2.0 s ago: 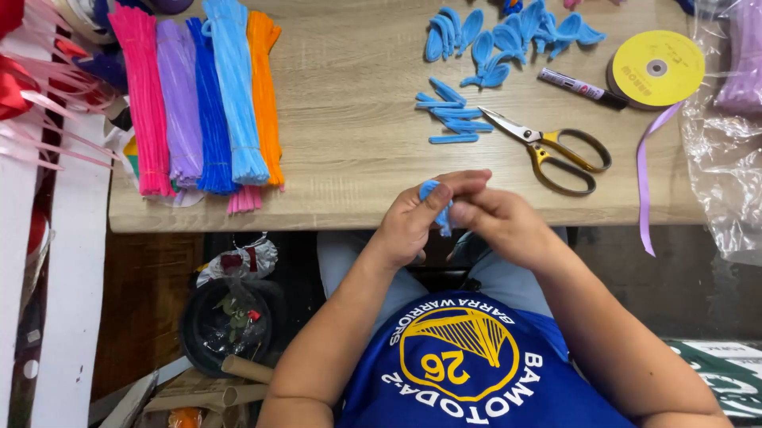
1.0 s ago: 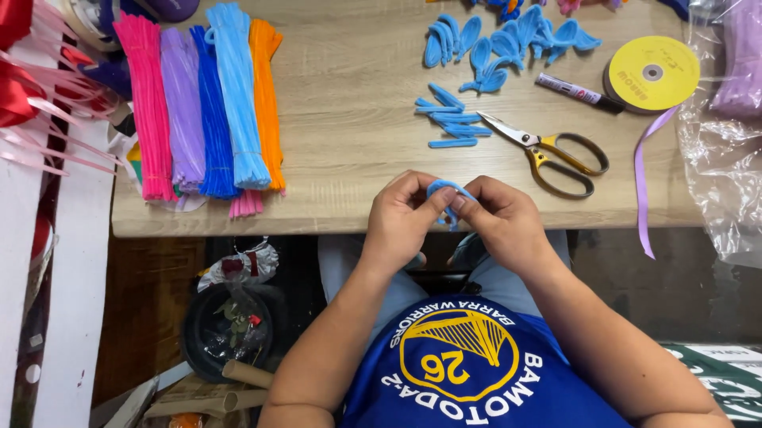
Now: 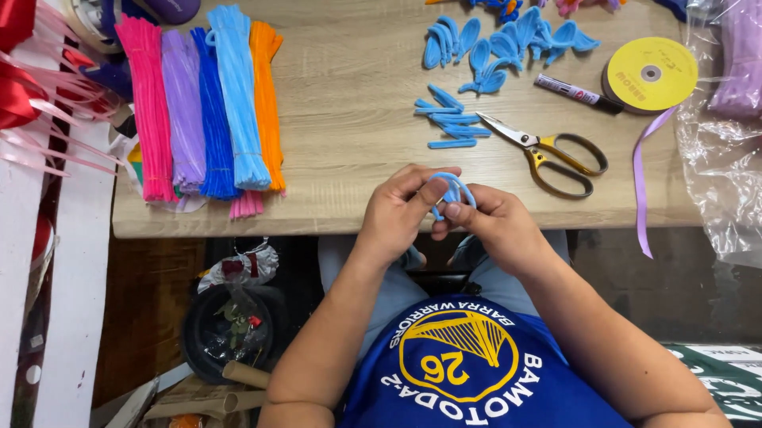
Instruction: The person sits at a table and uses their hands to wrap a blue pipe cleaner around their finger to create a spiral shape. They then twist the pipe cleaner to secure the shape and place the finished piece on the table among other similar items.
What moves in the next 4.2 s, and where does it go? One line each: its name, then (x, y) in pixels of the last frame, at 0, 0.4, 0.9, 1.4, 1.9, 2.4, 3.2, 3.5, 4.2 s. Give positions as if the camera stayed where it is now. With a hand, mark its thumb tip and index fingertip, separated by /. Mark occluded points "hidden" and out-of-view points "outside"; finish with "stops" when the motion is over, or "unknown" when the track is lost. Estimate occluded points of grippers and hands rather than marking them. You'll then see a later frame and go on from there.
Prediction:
light blue looped pipe cleaner: (450, 191) (449, 185) (438, 181) (429, 176) (431, 173) (441, 181) (440, 185) (440, 184) (430, 188)
left hand: (446, 178)/(450, 173) (445, 180)/(466, 166) (436, 164)/(454, 158) (429, 164)/(443, 155) (429, 167)/(445, 155) (440, 171)/(460, 158) (442, 175)/(470, 157) (450, 177)/(475, 153) (434, 173)/(455, 191)
right hand: (441, 207)/(441, 215) (437, 209)/(438, 215) (466, 192)/(457, 184) (440, 197)/(440, 187) (438, 198)/(453, 199) (475, 182)/(474, 171) (443, 204)/(434, 205) (446, 202)/(437, 207) (442, 204)/(436, 218)

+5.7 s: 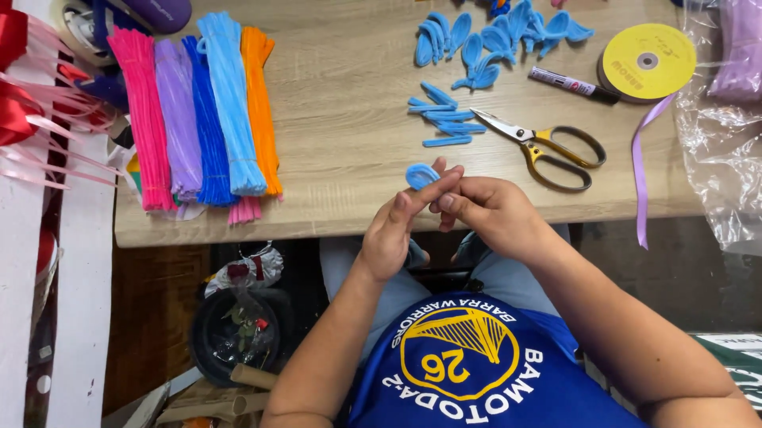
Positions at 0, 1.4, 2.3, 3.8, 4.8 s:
light blue looped pipe cleaner: (425, 180) (433, 204) (422, 178) (427, 181) (435, 187)
left hand: (400, 193)/(454, 175) (417, 205)/(455, 209) (403, 194)/(447, 168) (408, 196)/(456, 173) (406, 195)/(399, 176)
right hand: (435, 193)/(432, 209) (442, 196)/(447, 190) (438, 195)/(438, 196) (445, 195)/(441, 200) (447, 200)/(447, 200)

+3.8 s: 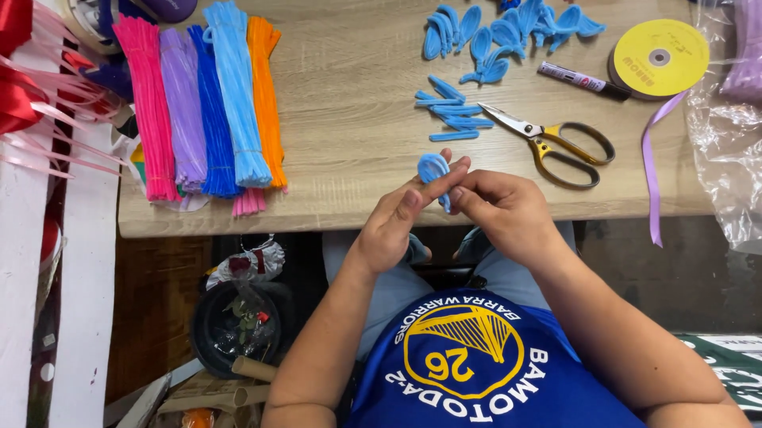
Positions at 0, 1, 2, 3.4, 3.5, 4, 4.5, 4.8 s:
left hand: (418, 189)/(467, 168) (415, 190)/(407, 170) (451, 184)/(454, 175) (409, 216)/(450, 203) (425, 225)/(472, 182) (404, 193)/(461, 165) (413, 191)/(458, 157) (411, 189)/(465, 161)
right hand: (453, 190)/(449, 196) (455, 195)/(455, 196) (464, 198)/(459, 192) (462, 196)/(456, 199) (460, 198)/(454, 204) (469, 206)/(466, 191) (471, 187)/(476, 181) (477, 187)/(475, 183)

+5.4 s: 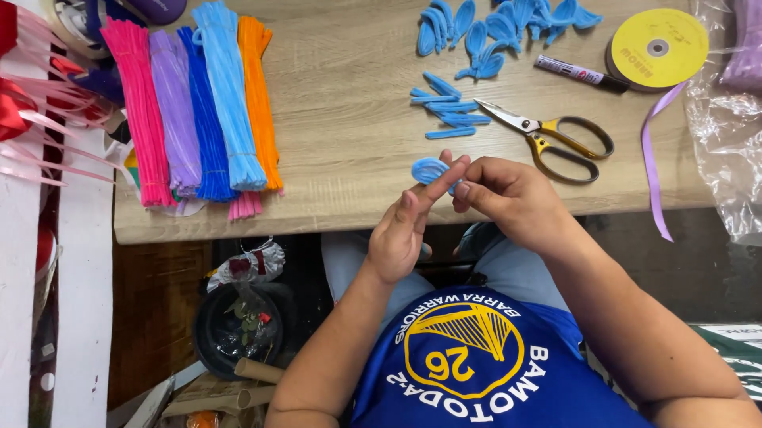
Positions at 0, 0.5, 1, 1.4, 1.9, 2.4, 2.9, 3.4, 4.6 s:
light blue looped pipe cleaner: (435, 174) (432, 174) (442, 182) (434, 196) (431, 200) (427, 201) (437, 176) (440, 175) (439, 183)
left hand: (407, 191)/(465, 163) (404, 194)/(461, 166) (410, 202)/(438, 158) (451, 205)/(455, 188) (449, 203)/(450, 192) (447, 203)/(445, 196) (417, 232)/(447, 172) (433, 214)/(472, 162) (390, 195)/(471, 174)
right hand: (450, 184)/(446, 190) (442, 187)/(439, 197) (457, 191)/(451, 199) (461, 205)/(460, 206) (458, 210)/(457, 213) (452, 210)/(454, 208) (458, 188)/(446, 195) (457, 187)/(448, 197) (469, 201)/(467, 196)

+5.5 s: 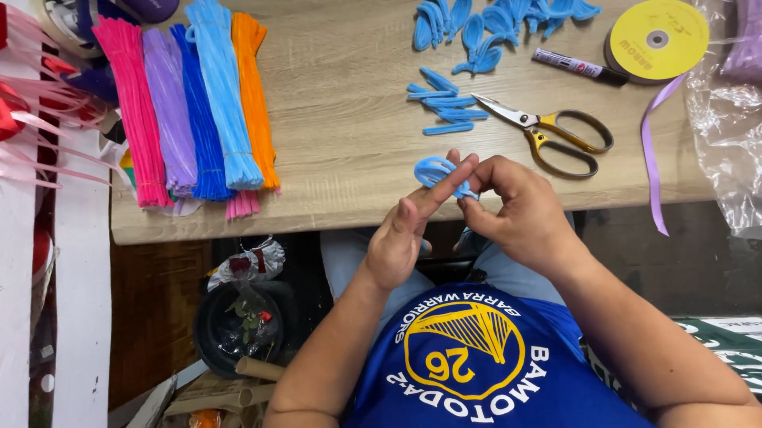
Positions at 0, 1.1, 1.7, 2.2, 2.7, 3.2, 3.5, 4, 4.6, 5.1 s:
light blue looped pipe cleaner: (443, 176) (440, 174) (442, 175) (445, 175) (445, 178) (448, 192) (457, 212) (450, 196) (445, 190) (436, 177)
left hand: (400, 199)/(472, 165) (393, 193)/(471, 163) (400, 198)/(473, 165) (408, 200)/(478, 169) (413, 204)/(477, 167) (420, 203)/(470, 184) (424, 201)/(482, 211) (461, 227)/(470, 218) (435, 202)/(474, 192) (415, 197)/(462, 171)
right hand: (457, 202)/(463, 188) (463, 186)/(457, 185) (464, 200)/(476, 191) (465, 188)/(472, 201) (466, 187)/(460, 175) (473, 181)/(479, 148) (455, 200)/(453, 195) (462, 188)/(438, 178) (484, 163)/(459, 152) (453, 187)/(449, 184)

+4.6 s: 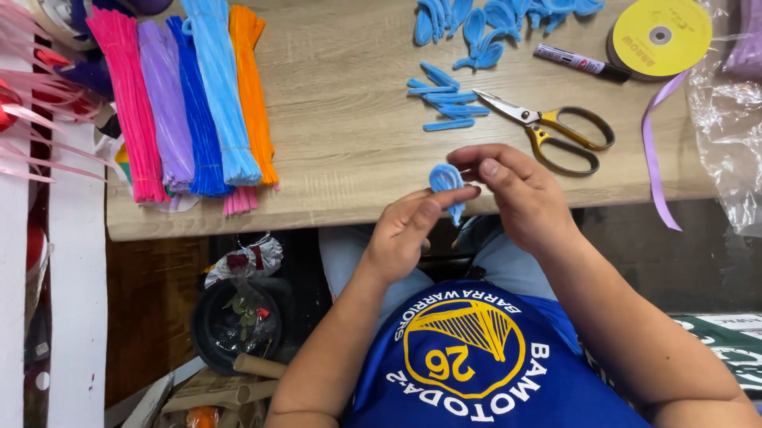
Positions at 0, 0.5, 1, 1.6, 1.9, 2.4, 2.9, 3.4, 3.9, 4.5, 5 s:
light blue looped pipe cleaner: (448, 187) (438, 174) (439, 172) (446, 190) (453, 205) (456, 199) (457, 200) (454, 194) (458, 190) stops
left hand: (437, 199)/(477, 189) (417, 194)/(464, 168) (415, 191)/(465, 164) (438, 176)/(430, 169) (453, 189)/(449, 186) (445, 193)/(449, 188) (443, 194)/(446, 188) (442, 199)/(443, 194) (451, 208)/(455, 204) (453, 219)/(441, 194) (458, 215)/(446, 196)
right hand: (486, 160)/(460, 149) (455, 184)/(450, 181) (454, 194)/(450, 185) (451, 206)/(453, 180) (460, 195)/(461, 195) (464, 185)/(463, 186) (452, 200)/(450, 193) (458, 190)/(465, 179) (459, 188)/(468, 177) (467, 191)/(482, 177) (461, 188)/(472, 172)

